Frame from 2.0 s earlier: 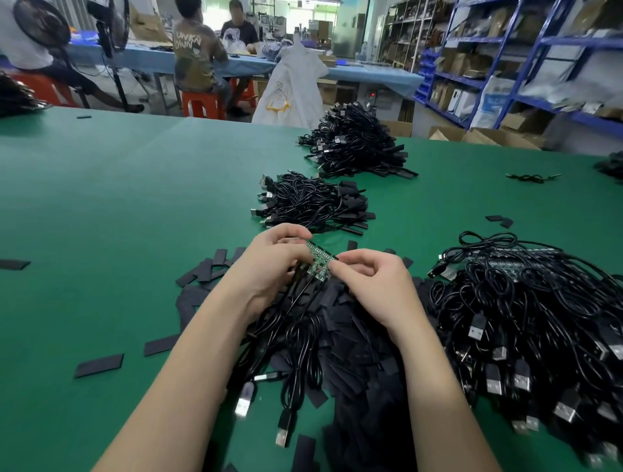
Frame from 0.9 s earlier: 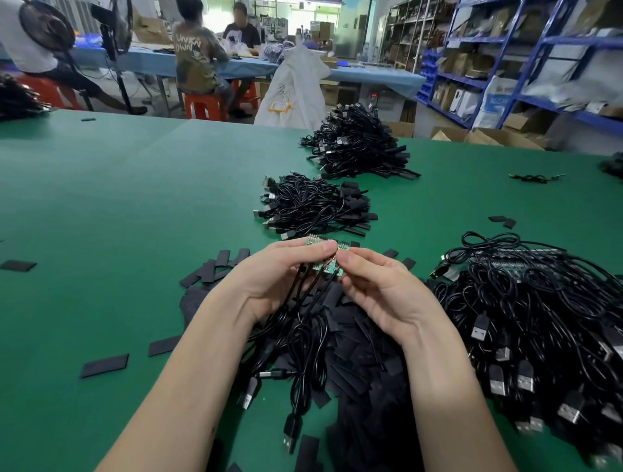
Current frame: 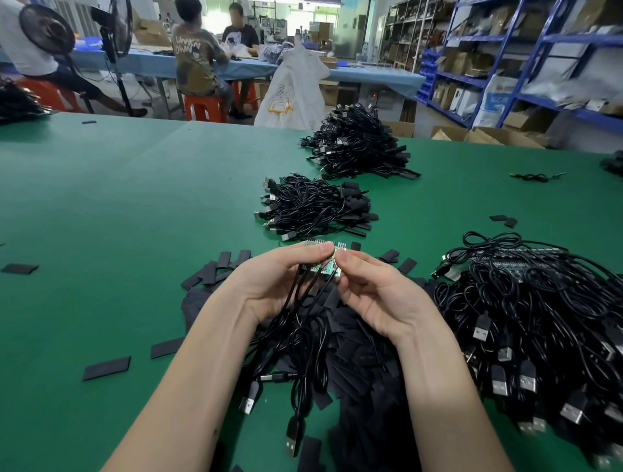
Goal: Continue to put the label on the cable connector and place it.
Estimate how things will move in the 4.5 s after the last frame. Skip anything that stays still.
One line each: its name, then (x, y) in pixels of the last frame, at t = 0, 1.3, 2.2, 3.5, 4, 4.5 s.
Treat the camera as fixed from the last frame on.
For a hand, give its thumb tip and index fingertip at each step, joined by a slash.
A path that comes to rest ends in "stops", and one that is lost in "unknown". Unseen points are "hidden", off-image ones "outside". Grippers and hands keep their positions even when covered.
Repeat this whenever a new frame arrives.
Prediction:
black USB cable with small circuit board: (311, 350) (294, 332) stops
left hand: (336, 251)/(344, 258) (304, 246)/(309, 247) (321, 268)/(320, 254) (327, 276)/(330, 260) (323, 275)/(326, 262) (321, 272)/(322, 258)
right hand: (335, 257)/(334, 254) (339, 301)/(308, 287) (331, 281)/(343, 279) (336, 282)/(335, 268) (337, 299)/(331, 271) (340, 273)/(335, 267)

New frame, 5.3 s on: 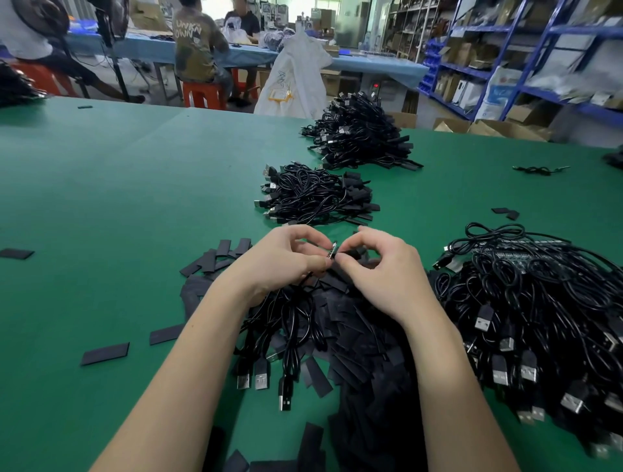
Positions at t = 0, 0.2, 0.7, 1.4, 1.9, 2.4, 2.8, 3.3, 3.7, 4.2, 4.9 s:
black USB cable with small circuit board: (294, 324) (295, 322) (299, 319) (300, 319) (300, 320) (300, 321) (300, 319) (310, 316) stops
flat black label sleeve: (348, 258) (347, 256) (350, 244) (352, 242) (370, 226) (363, 230) (357, 239) (369, 234) (370, 234) stops
left hand: (331, 262)/(332, 249) (332, 257)/(334, 244) (336, 249)/(336, 238) (334, 254)/(339, 240) (344, 255)/(347, 240) (343, 257)/(347, 248) (344, 258)/(343, 245) (349, 253)/(343, 253) (349, 249)/(348, 246) (350, 251)/(350, 246) (355, 247)/(354, 245)
right hand: (337, 255)/(339, 256) (339, 259)/(344, 258) (344, 249)/(354, 251) (340, 253)/(349, 238) (363, 223)/(369, 214) (354, 232)/(362, 221) (350, 241)/(353, 234) (367, 230)/(366, 226) (363, 232)/(367, 228) (371, 232)/(368, 230) (375, 232)/(369, 228)

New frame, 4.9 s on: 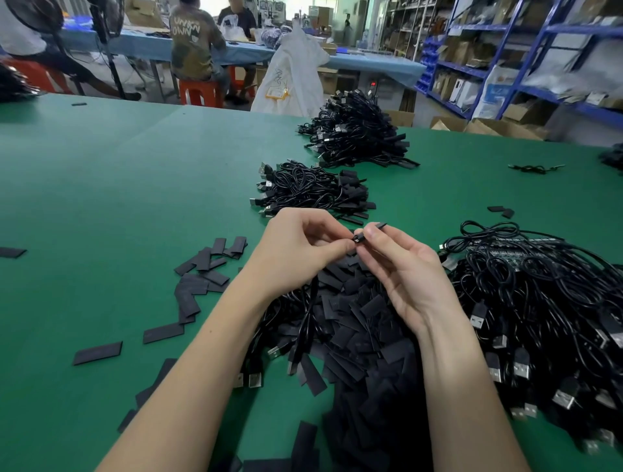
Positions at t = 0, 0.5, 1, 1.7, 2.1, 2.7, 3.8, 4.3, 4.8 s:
black USB cable with small circuit board: (309, 312) (308, 313) (308, 313) (311, 310) (311, 309) (310, 309) (317, 305) (315, 240) (320, 195)
flat black label sleeve: (369, 232) (369, 235) (370, 234) (364, 224) (365, 223) (367, 224) (380, 227) (389, 178) hidden
left hand: (350, 246)/(349, 243) (348, 247)/(349, 246) (349, 246)/(351, 244) (351, 243)/(344, 238) (353, 242)/(347, 238) (354, 242)/(347, 239) (355, 244)/(352, 254) (361, 187)/(360, 196) (331, 168)/(332, 168)
right hand: (370, 230)/(364, 227) (364, 236)/(363, 233) (364, 237)/(361, 230) (360, 224)/(369, 202) (368, 221)/(372, 206) (368, 224)/(372, 209) (401, 211)/(397, 207) (404, 218)/(397, 220) (385, 227)/(374, 228)

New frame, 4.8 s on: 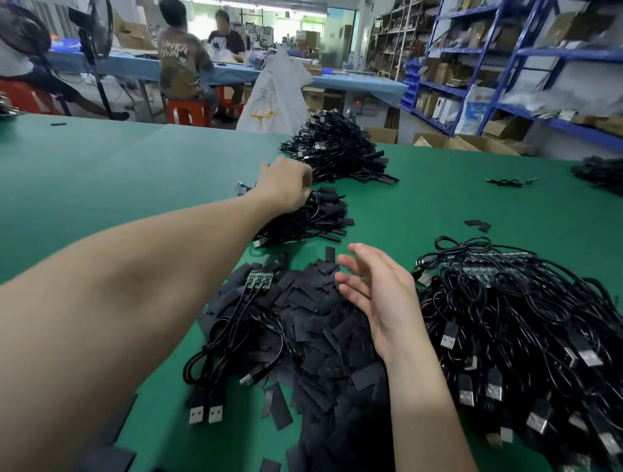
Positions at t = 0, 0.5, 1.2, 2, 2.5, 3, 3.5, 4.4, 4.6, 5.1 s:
black USB cable with small circuit board: (265, 326) (265, 326) (273, 334) (273, 331) (272, 327) (278, 318) (269, 318) stops
flat black label sleeve: hidden hidden hidden hidden hidden hidden hidden (320, 287) (322, 278) (329, 264)
left hand: (307, 186)/(308, 185) (281, 245)/(284, 246) (289, 270)/(286, 248) (307, 252)/(314, 254) (305, 242)/(311, 247) (305, 241)/(306, 247) (284, 258)/(290, 259) (291, 267)/(296, 267) (293, 267)/(298, 268) (300, 260)/(304, 261)
right hand: (355, 245)/(345, 246) (347, 248)/(338, 248) (316, 258)/(317, 257) (306, 259)/(305, 255) (308, 253)/(311, 249) (322, 247)/(325, 247) (348, 265)/(344, 265) (325, 297)/(312, 275) (316, 284)/(312, 277) (320, 254)/(320, 257)

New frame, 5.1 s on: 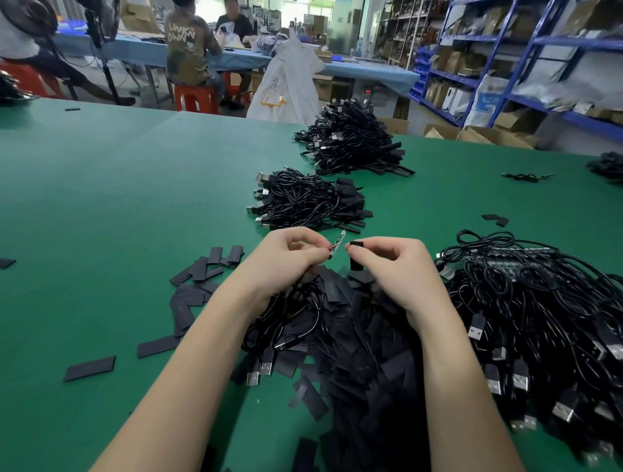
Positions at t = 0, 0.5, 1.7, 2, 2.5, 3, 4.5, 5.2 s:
black USB cable with small circuit board: (299, 308) (300, 308) (303, 309) (303, 309) (303, 311) (302, 312) (312, 304) (312, 304)
flat black label sleeve: (356, 255) (345, 241) (374, 228) (373, 233) (374, 239) (365, 244) (354, 235) (355, 236)
left hand: (327, 251)/(331, 252) (341, 247)/(334, 250) (346, 254)/(340, 254) (348, 256)/(343, 255) (349, 261)/(345, 259) (353, 260)/(346, 251) (344, 252)/(339, 247) (345, 250)/(340, 253)
right hand: (347, 246)/(347, 248) (339, 246)/(338, 237) (370, 233)/(369, 221) (370, 239)/(367, 226) (373, 248)/(365, 234) (363, 250)/(358, 241) (355, 231)/(357, 216) (355, 232)/(359, 218)

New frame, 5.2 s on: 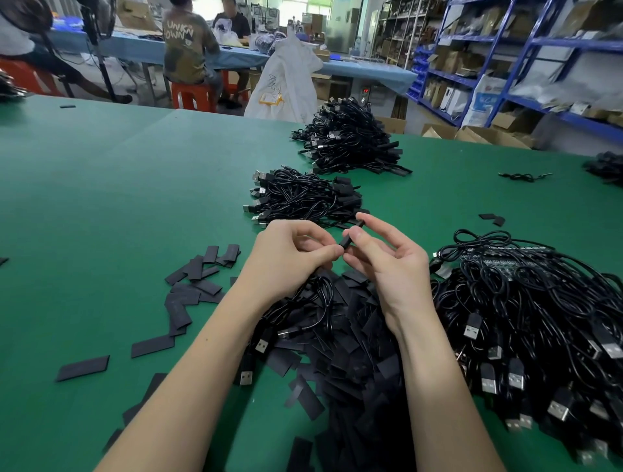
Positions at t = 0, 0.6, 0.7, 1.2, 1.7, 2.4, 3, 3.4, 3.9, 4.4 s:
black USB cable with small circuit board: (308, 303) (309, 302) (309, 302) (308, 303) (308, 303) (330, 267) (336, 279) (347, 198) (318, 189) hidden
bunch of black USB cables joined by circuit boards: (260, 335) (260, 335) (260, 335) (260, 335) (260, 335) (266, 316) (260, 328) (263, 329) (263, 332) (278, 322)
flat black label sleeve: (351, 235) (355, 233) (355, 233) (353, 233) (354, 232) (384, 202) (362, 198) (420, 180) hidden hidden
left hand: (341, 249)/(337, 252) (343, 247)/(338, 250) (345, 248)/(338, 252) (339, 251)/(336, 255) (338, 250)/(336, 255) (338, 215)/(342, 221) (321, 241)/(328, 240) (317, 256)/(312, 251) (321, 262)/(314, 252) (284, 231)/(302, 225)
right hand: (351, 230)/(356, 216) (353, 229)/(358, 216) (354, 228)/(359, 216) (353, 228)/(356, 215) (354, 224)/(359, 209) (336, 239)/(334, 235) (343, 245)/(335, 240) (374, 183)/(369, 183) (326, 175)/(331, 181) (307, 219)/(306, 226)

